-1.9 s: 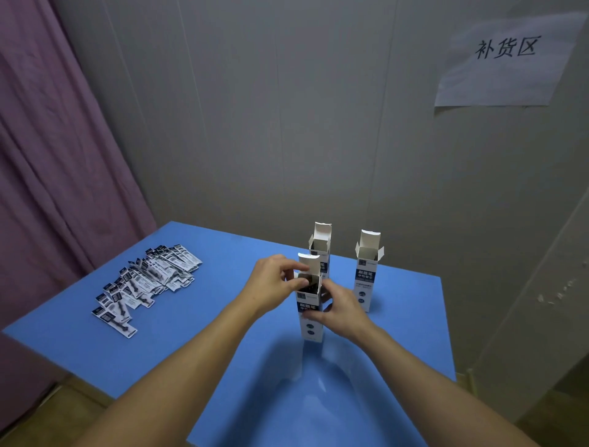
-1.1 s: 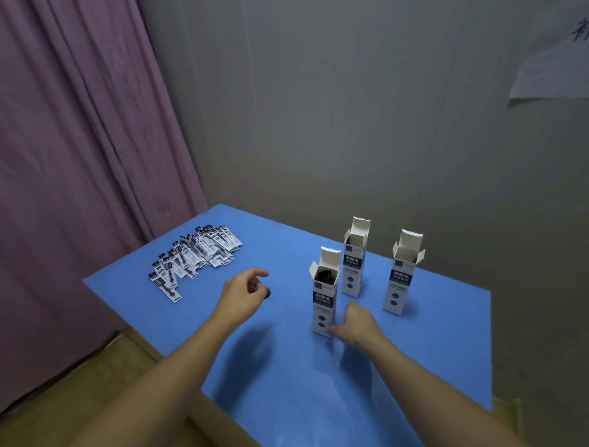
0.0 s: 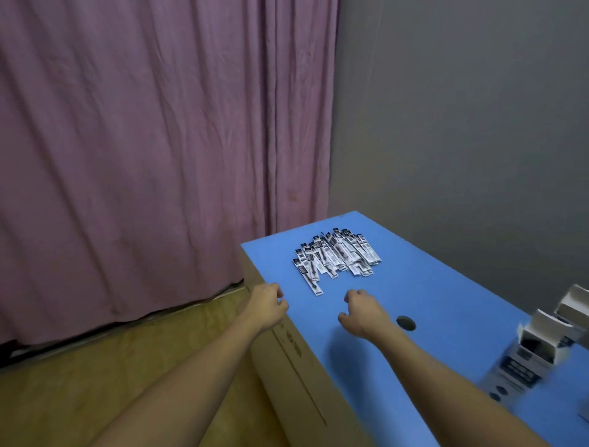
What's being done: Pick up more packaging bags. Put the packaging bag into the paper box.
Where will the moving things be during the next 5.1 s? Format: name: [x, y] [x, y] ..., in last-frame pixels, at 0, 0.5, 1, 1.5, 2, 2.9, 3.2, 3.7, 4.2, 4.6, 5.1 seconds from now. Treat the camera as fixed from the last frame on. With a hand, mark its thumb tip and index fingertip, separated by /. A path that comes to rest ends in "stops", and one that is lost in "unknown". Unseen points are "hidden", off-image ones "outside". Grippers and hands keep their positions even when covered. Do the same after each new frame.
bunch of narrow pen refill bags: [308, 277] [308, 277] [308, 277] [309, 281] [299, 280] [284, 272] [287, 262] [292, 232] [320, 234] [357, 277] [428, 332]
left hand: [281, 299]/[280, 301] [260, 277]/[260, 282] [281, 247]/[278, 252] [302, 256]/[295, 261] [297, 258]/[297, 259] [287, 262]/[283, 257] [291, 255]/[286, 252] [300, 227]/[292, 233] [330, 231]/[316, 235] [365, 275]/[352, 276] [442, 334]/[428, 333]
right hand: [341, 312]/[348, 300] [313, 287]/[321, 278] [327, 254]/[330, 250] [335, 250]/[337, 247] [330, 246]/[333, 244] [329, 245]/[331, 243] [334, 246]/[335, 245] [331, 248]/[335, 247] [361, 264]/[371, 262] [390, 324]/[404, 327] [485, 434]/outside

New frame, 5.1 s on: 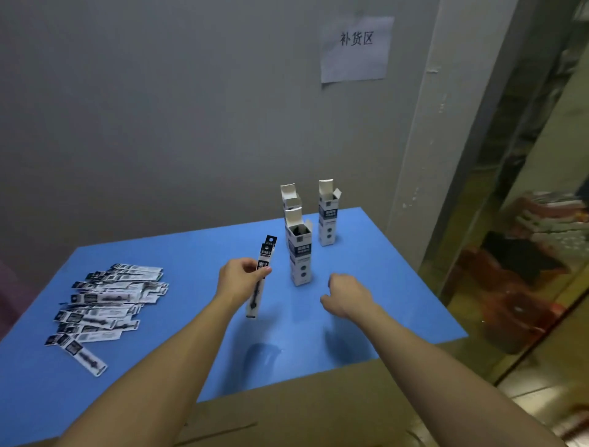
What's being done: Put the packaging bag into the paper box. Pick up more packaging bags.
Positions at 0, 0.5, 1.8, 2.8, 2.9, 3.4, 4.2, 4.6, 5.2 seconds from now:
open white and black paper box: [300, 252] [300, 252] [306, 254] [352, 258] [351, 257] [335, 256] [296, 252] stops
bunch of narrow pen refill bags: [260, 277] [295, 278] [294, 221] [363, 221] [358, 226] [343, 234] hidden hidden hidden
left hand: [269, 268]/[263, 277] [300, 267]/[298, 278] [297, 217]/[295, 220] [368, 220]/[363, 217] [365, 227]/[356, 223] [348, 232]/[334, 222] [274, 255]/[265, 248] [267, 269]/[257, 263] [151, 363]/[131, 369]
right hand: [326, 293]/[334, 286] [378, 287]/[380, 279] [309, 257]/[305, 241] [359, 261]/[354, 242] [357, 260]/[352, 240] [342, 257]/[334, 240] [300, 256]/[297, 241] [317, 279]/[321, 273] [220, 314]/[208, 301]

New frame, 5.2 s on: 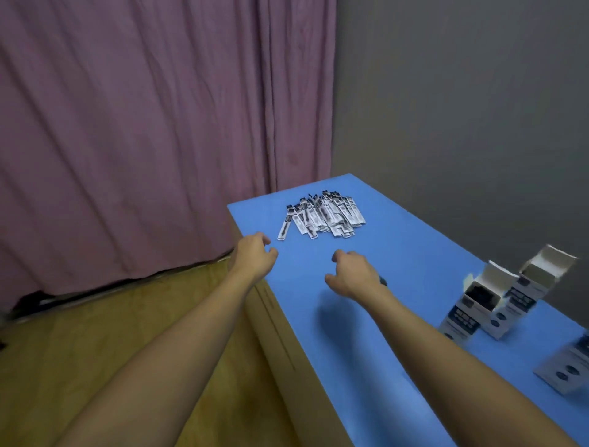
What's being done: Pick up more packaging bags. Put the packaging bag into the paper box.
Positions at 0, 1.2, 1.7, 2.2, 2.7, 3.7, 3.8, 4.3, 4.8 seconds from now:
bunch of narrow pen refill bags: [286, 224] [282, 218] [290, 217] [284, 218] [280, 207] [327, 211] [334, 224] [372, 273] [381, 299]
left hand: [271, 248]/[267, 242] [289, 220]/[277, 217] [298, 209]/[286, 213] [286, 214]/[284, 212] [290, 205]/[280, 206] [336, 220]/[329, 215] [341, 232]/[337, 227] [378, 283]/[372, 277] [389, 308]/[382, 302]
right hand: [329, 273]/[336, 260] [311, 207]/[317, 205] [320, 203]/[327, 200] [316, 199]/[323, 196] [309, 201]/[317, 198] [346, 247]/[358, 247] [351, 267]/[364, 268] [395, 360]/[419, 369] [434, 415]/[460, 415]

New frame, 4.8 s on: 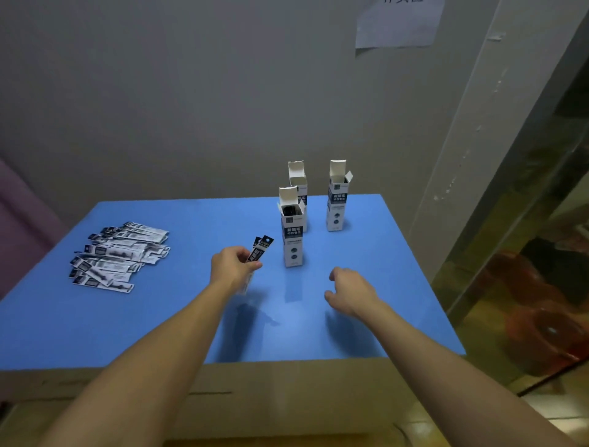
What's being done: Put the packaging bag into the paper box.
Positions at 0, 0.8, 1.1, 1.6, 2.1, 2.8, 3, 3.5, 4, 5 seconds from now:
bunch of narrow pen refill bags: [252, 263] [252, 219] [246, 204] [276, 175] [293, 180] [286, 173] [280, 168] [295, 192] hidden hidden
left hand: [260, 264]/[253, 265] [258, 218]/[255, 216] [252, 207]/[250, 204] [280, 178]/[277, 172] [300, 178]/[293, 178] [295, 170]/[282, 182] [288, 167]/[282, 171] [304, 194]/[295, 183] [289, 200]/[291, 193] [228, 253]/[229, 242]
right hand: [329, 289]/[334, 277] [294, 243]/[303, 218] [290, 237]/[289, 217] [295, 234]/[291, 216] [295, 234]/[292, 216] [292, 230]/[291, 212] [289, 233]/[289, 215] [288, 228]/[291, 213] [291, 233]/[290, 214] [278, 266]/[273, 254]

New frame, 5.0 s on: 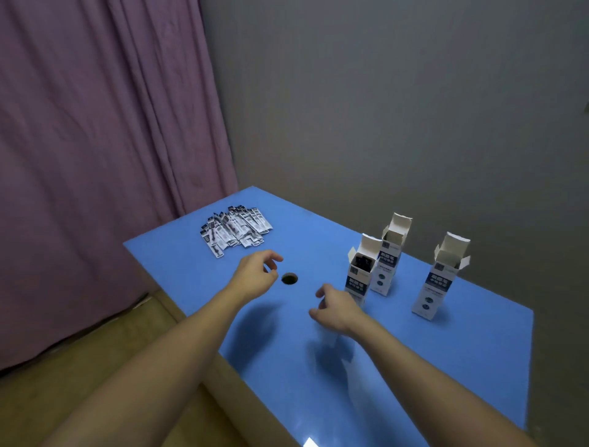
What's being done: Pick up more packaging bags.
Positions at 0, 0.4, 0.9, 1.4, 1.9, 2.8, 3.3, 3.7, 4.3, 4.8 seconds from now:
fanned pair of pen refill bags: hidden hidden hidden hidden [201, 226] [212, 240] [203, 239] [199, 240] [187, 235] [182, 237]
white refill bag with barcode: hidden hidden hidden hidden hidden hidden [208, 239] [205, 238] [198, 233] [193, 237]
left hand: [273, 270]/[281, 261] [211, 254]/[210, 244] [153, 236]/[157, 227] [157, 209]/[163, 204] [183, 205]/[187, 200] [216, 222]/[209, 227] [212, 219]/[203, 218] [208, 229]/[200, 229] [201, 228]/[194, 223] [195, 228]/[188, 221]
right hand: [310, 310]/[318, 296] [248, 279]/[258, 267] [194, 246]/[204, 240] [191, 226]/[203, 220] [205, 227]/[216, 220] [218, 232]/[227, 225] [220, 229]/[228, 222] [221, 225]/[229, 219] [218, 218]/[225, 212] [211, 219]/[218, 214]

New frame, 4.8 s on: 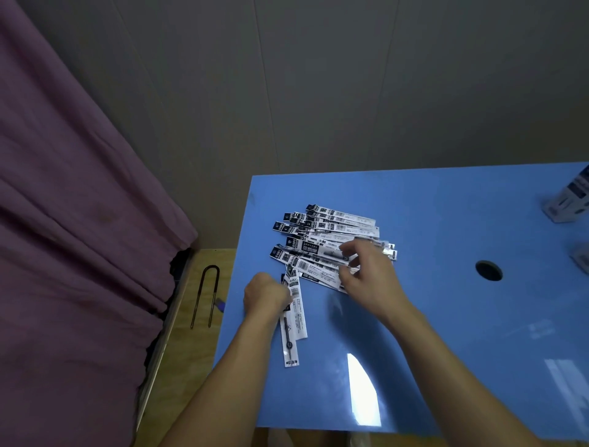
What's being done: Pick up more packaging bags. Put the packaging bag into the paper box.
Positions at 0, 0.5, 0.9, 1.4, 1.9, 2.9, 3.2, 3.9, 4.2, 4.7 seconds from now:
open white and black paper box: [583, 258] [583, 258] [583, 258] [583, 258] [583, 258] [583, 258] [583, 258] outside outside outside
fanned pair of pen refill bags: [287, 323] [280, 288] [278, 255] [323, 232] [420, 258] [588, 257] [569, 233] outside outside outside
left hand: [288, 294]/[274, 292] [288, 276]/[278, 270] [287, 244]/[285, 244] [335, 228]/[330, 220] [434, 251]/[431, 253] outside outside/[573, 223] outside outside outside
right hand: [343, 267]/[341, 251] [328, 269]/[328, 252] [309, 263]/[314, 269] [383, 257]/[393, 252] [517, 316]/[539, 312] outside outside outside outside outside

